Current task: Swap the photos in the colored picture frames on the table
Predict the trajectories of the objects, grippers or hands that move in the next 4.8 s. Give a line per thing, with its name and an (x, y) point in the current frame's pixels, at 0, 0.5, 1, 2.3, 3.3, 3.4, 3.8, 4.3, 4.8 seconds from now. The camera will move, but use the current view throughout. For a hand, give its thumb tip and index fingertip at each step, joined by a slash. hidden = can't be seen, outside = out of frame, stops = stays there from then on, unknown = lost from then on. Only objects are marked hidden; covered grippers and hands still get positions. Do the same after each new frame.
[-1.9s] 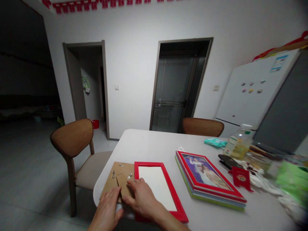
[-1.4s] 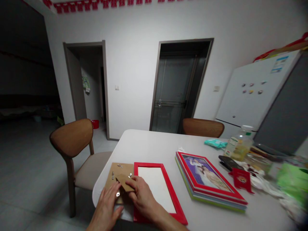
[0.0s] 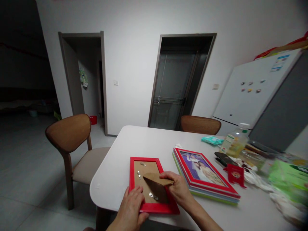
red picture frame: (151, 184) (145, 180) stops
brown backing board with stand: (149, 182) (145, 179) stops
left hand: (144, 217)/(146, 202) (140, 209)/(142, 189) (140, 208)/(141, 187) (140, 208)/(140, 187) (141, 208)/(141, 188) (140, 208)/(141, 188) stops
right hand: (168, 185)/(159, 180) (163, 202)/(157, 186) (150, 191)/(146, 192) (150, 194)/(145, 192) (144, 197)/(141, 201) (143, 197)/(139, 201) (145, 197)/(136, 189) (151, 188)/(145, 179) (154, 176)/(151, 178)

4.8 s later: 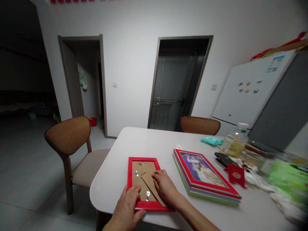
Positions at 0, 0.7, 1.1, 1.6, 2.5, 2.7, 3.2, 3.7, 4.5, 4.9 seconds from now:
red picture frame: (146, 182) (147, 182) (147, 182) (146, 183) (147, 182) (147, 182) (147, 182) (147, 176) (151, 180) (151, 180)
brown backing board with stand: (146, 181) (146, 181) (146, 181) (146, 181) (146, 180) (146, 181) (146, 181) (147, 174) hidden hidden
left hand: (141, 213)/(142, 190) (141, 213)/(142, 190) (141, 212)/(142, 190) (141, 212)/(143, 190) (142, 212)/(143, 190) (142, 211)/(142, 189) (141, 211)/(142, 188) (141, 200)/(140, 195) (138, 184)/(135, 172) (137, 190)/(136, 175)
right hand: (155, 178)/(152, 180) (155, 179)/(154, 180) (154, 179)/(153, 181) (154, 180)/(153, 183) (153, 180)/(153, 181) (153, 179)/(152, 178) (148, 175)/(149, 176) (163, 171)/(157, 170) (163, 172)/(160, 166) (164, 178)/(161, 170)

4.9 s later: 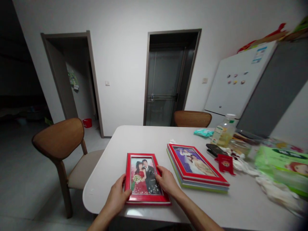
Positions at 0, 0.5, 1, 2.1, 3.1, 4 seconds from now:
red picture frame: (144, 177) (141, 183) (156, 168) (147, 179) (146, 179) (148, 180)
brown backing board with stand: hidden hidden (145, 160) (146, 178) (145, 177) (148, 179)
left hand: (130, 189)/(129, 173) (136, 177)/(135, 174) (159, 173)/(160, 165) (141, 200)/(140, 185) (143, 209)/(139, 198) (142, 211)/(138, 198)
right hand: (157, 174)/(154, 166) (151, 179)/(149, 171) (154, 161)/(145, 163) (155, 172)/(153, 171) (148, 194)/(144, 190) (136, 171)/(134, 174)

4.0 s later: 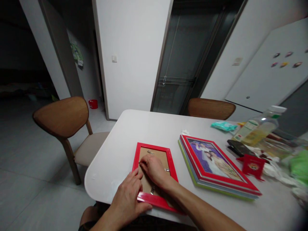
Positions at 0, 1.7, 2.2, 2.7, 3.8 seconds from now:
red picture frame: (156, 175) (177, 155) (223, 150) (228, 153) (145, 133)
wedding photo of couple in red dress and dark suit: hidden hidden (223, 148) (228, 153) (146, 132)
stack of colored picture frames: (216, 165) (216, 165) (216, 165) (216, 165) (146, 147)
right hand: (142, 162)/(140, 165) (170, 161)/(160, 166) (239, 150)/(233, 148) (258, 159)/(250, 157) (160, 139)/(156, 137)

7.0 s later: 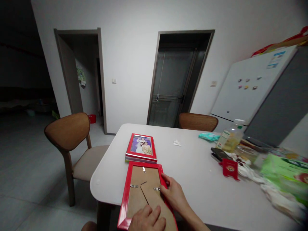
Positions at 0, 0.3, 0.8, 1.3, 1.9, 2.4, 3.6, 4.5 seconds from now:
red picture frame: (146, 194) (147, 187) (147, 186) (146, 186) (147, 186) stops
brown backing board with stand: (146, 193) (147, 187) (147, 185) (146, 185) (146, 185) (146, 185) (139, 175) (111, 177)
left hand: (161, 224)/(163, 220) (157, 221)/(162, 206) (131, 185)/(132, 172) (130, 183)/(130, 171) (130, 185)/(130, 172) (130, 186)/(131, 172) (134, 174)/(135, 169) (106, 169)/(105, 172)
right hand: (163, 185)/(159, 174) (162, 179)/(158, 171) (160, 179)/(154, 176) (134, 179)/(133, 181) (143, 167)/(143, 166) (150, 199)/(142, 195) (145, 181)/(141, 170) (151, 188)/(148, 188)

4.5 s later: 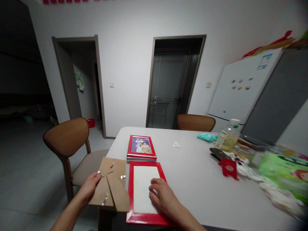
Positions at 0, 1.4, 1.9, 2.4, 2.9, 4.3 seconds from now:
red picture frame: (149, 191) (153, 190) (157, 192) stops
wedding photo of couple in red dress and dark suit: (147, 189) (132, 179) (131, 189) (133, 189) (135, 188) (134, 175)
left hand: (107, 174)/(106, 178) (128, 189)/(126, 172) (116, 194)/(112, 207) (118, 196)/(118, 189) (127, 201)/(128, 183) (127, 192)/(134, 177)
right hand: (152, 192)/(150, 192) (168, 180)/(166, 168) (168, 181)/(167, 172) (168, 180)/(167, 172) (169, 181)/(168, 173) (141, 168)/(145, 155)

